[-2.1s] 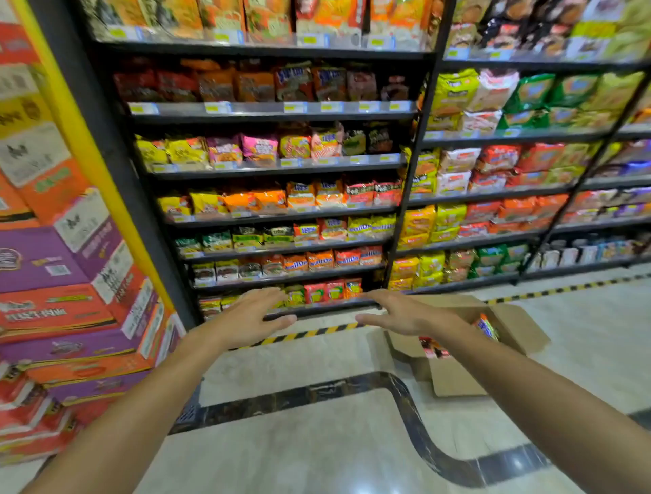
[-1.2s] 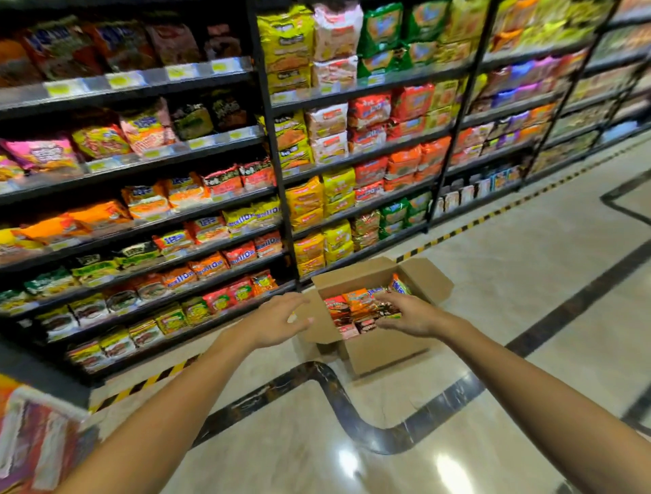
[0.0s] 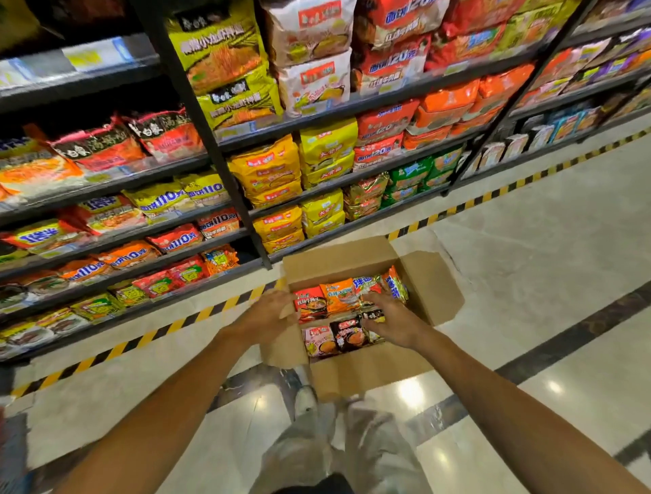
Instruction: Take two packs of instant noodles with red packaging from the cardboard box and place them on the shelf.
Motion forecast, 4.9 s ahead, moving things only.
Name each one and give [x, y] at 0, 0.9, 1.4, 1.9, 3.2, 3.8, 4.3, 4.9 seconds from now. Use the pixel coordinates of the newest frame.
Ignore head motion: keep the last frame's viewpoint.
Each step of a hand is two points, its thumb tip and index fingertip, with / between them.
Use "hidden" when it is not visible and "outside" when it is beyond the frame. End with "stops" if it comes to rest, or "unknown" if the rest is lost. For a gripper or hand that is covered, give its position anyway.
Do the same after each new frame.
red instant noodle pack: [310, 303] [310, 303] [310, 303] [315, 298] [288, 294] [279, 278] [269, 221] [197, 175]
red instant noodle pack: hidden hidden hidden hidden [312, 296] [322, 284] [332, 212] [321, 134]
left hand: [300, 313]/[296, 296] [317, 303]/[311, 303] [318, 302]/[303, 312] [316, 298]/[306, 304] [287, 295]/[283, 290] [281, 281]/[276, 274] [269, 234]/[262, 219] [200, 198]/[165, 173]
right hand: [362, 322]/[363, 295] [350, 313]/[348, 303] [341, 319]/[341, 310] [334, 322]/[335, 314] [316, 295]/[316, 301] [331, 288]/[333, 283] [345, 213]/[348, 210] [354, 136]/[352, 117]

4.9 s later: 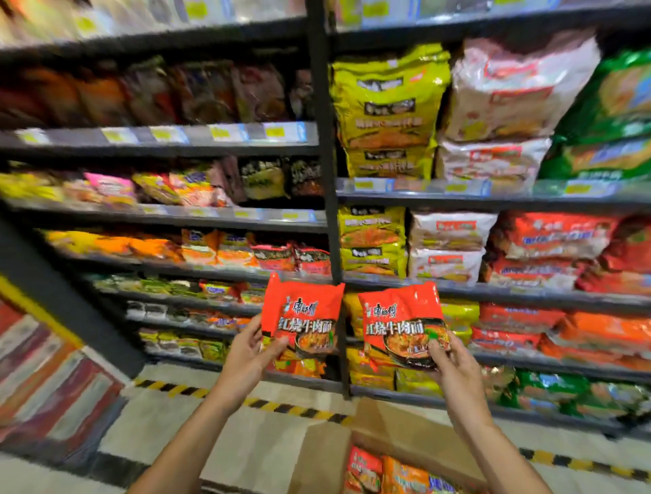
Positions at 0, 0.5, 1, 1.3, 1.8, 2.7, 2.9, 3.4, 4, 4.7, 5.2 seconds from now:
red instant noodle pack: [302, 315] [151, 300] outside outside outside outside outside outside outside outside outside
red instant noodle pack: [404, 324] [289, 288] [30, 300] outside outside outside outside outside outside [4, 104] outside
left hand: [289, 336]/[281, 310] [124, 332]/[112, 303] outside outside outside outside outside outside outside outside outside
right hand: [430, 339]/[438, 320] [311, 299]/[312, 284] [37, 314]/[75, 285] outside outside outside outside outside outside [5, 104]/[14, 111] [9, 116]/[10, 123]

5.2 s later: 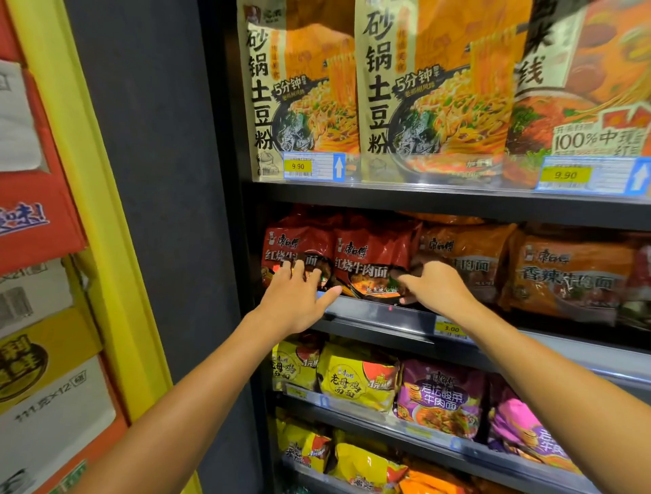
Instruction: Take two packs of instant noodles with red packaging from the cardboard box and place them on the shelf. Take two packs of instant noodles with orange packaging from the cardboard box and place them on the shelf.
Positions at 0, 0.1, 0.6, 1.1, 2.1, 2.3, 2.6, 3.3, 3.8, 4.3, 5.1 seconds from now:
right hand: [398, 274]/[415, 293] [397, 274]/[416, 295] [372, 286]/[363, 276] [386, 289]/[382, 268] unknown

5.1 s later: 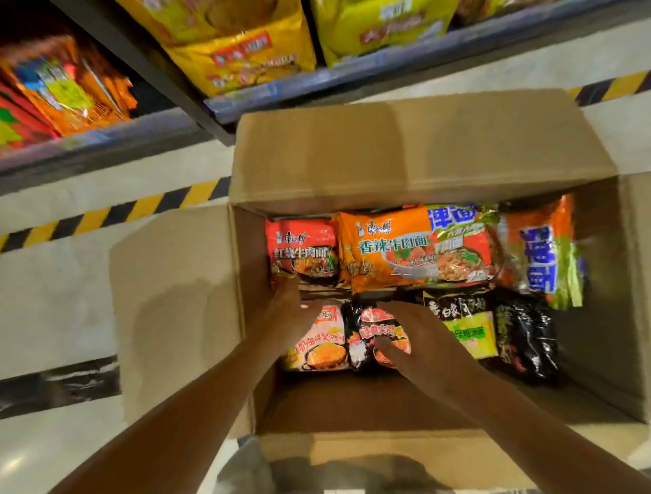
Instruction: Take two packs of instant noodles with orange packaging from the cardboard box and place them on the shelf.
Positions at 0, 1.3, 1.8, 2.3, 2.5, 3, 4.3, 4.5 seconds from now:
red instant noodle pack: [303, 250] [284, 249] [207, 237] [203, 239] [204, 245] [127, 250] hidden hidden
red instant noodle pack: hidden hidden [309, 247] [308, 249] [306, 248] [288, 254] hidden hidden
left hand: [319, 300]/[309, 284] [273, 259]/[271, 249] [194, 270]/[189, 238] [181, 273]/[178, 245] [183, 279]/[175, 250] [104, 293]/[71, 251] unknown
right hand: [375, 335]/[377, 296] [318, 304]/[321, 288] [310, 251]/[329, 275] [314, 254]/[326, 277] [300, 264]/[309, 278] [292, 272]/[296, 282] unknown

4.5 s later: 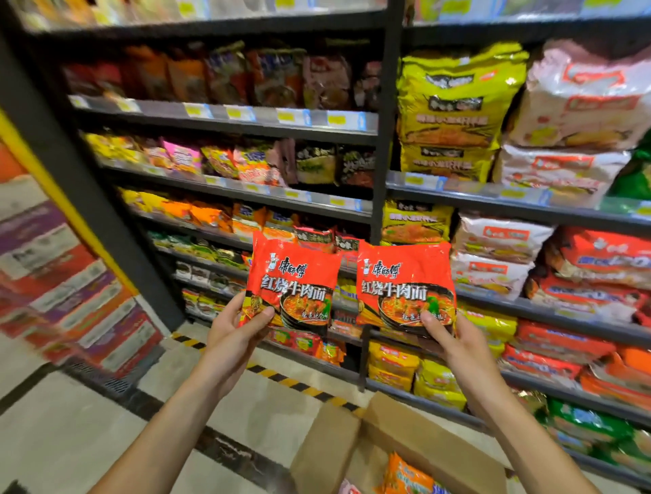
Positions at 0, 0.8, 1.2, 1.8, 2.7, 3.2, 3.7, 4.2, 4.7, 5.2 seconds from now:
red instant noodle pack: [293, 285] outside outside outside [40, 85] [56, 67] [68, 72] [71, 79] stops
red instant noodle pack: [406, 288] [88, 208] [54, 193] [99, 133] [101, 101] [106, 87] [107, 80] [107, 78] [103, 80] [103, 82]
left hand: [271, 312]/[269, 291] outside outside outside [27, 94]/[29, 90] [45, 78]/[41, 71] [62, 90]/[45, 60] [71, 89]/[72, 83] [80, 95]/[79, 78] [75, 96]/[79, 83]
right hand: [424, 313]/[419, 303] [61, 228]/[62, 227] [25, 204]/[32, 205] [86, 136]/[85, 136] [80, 100]/[88, 103] [90, 90]/[92, 89] [91, 82]/[93, 81] [90, 76]/[93, 76] [90, 83]/[101, 80] [86, 88]/[88, 85]

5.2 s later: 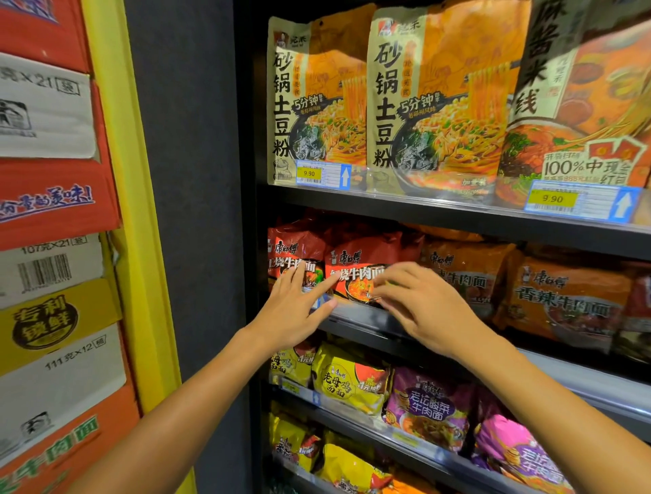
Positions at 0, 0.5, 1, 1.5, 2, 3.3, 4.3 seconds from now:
left hand: [332, 301]/[337, 272] [329, 301]/[330, 272] [325, 284]/[308, 255] [328, 289]/[313, 257] [453, 442]/[442, 375] unknown
right hand: [383, 300]/[375, 288] [373, 317]/[377, 304] [362, 318]/[362, 291] [371, 322]/[373, 289] [532, 481]/[525, 419] unknown

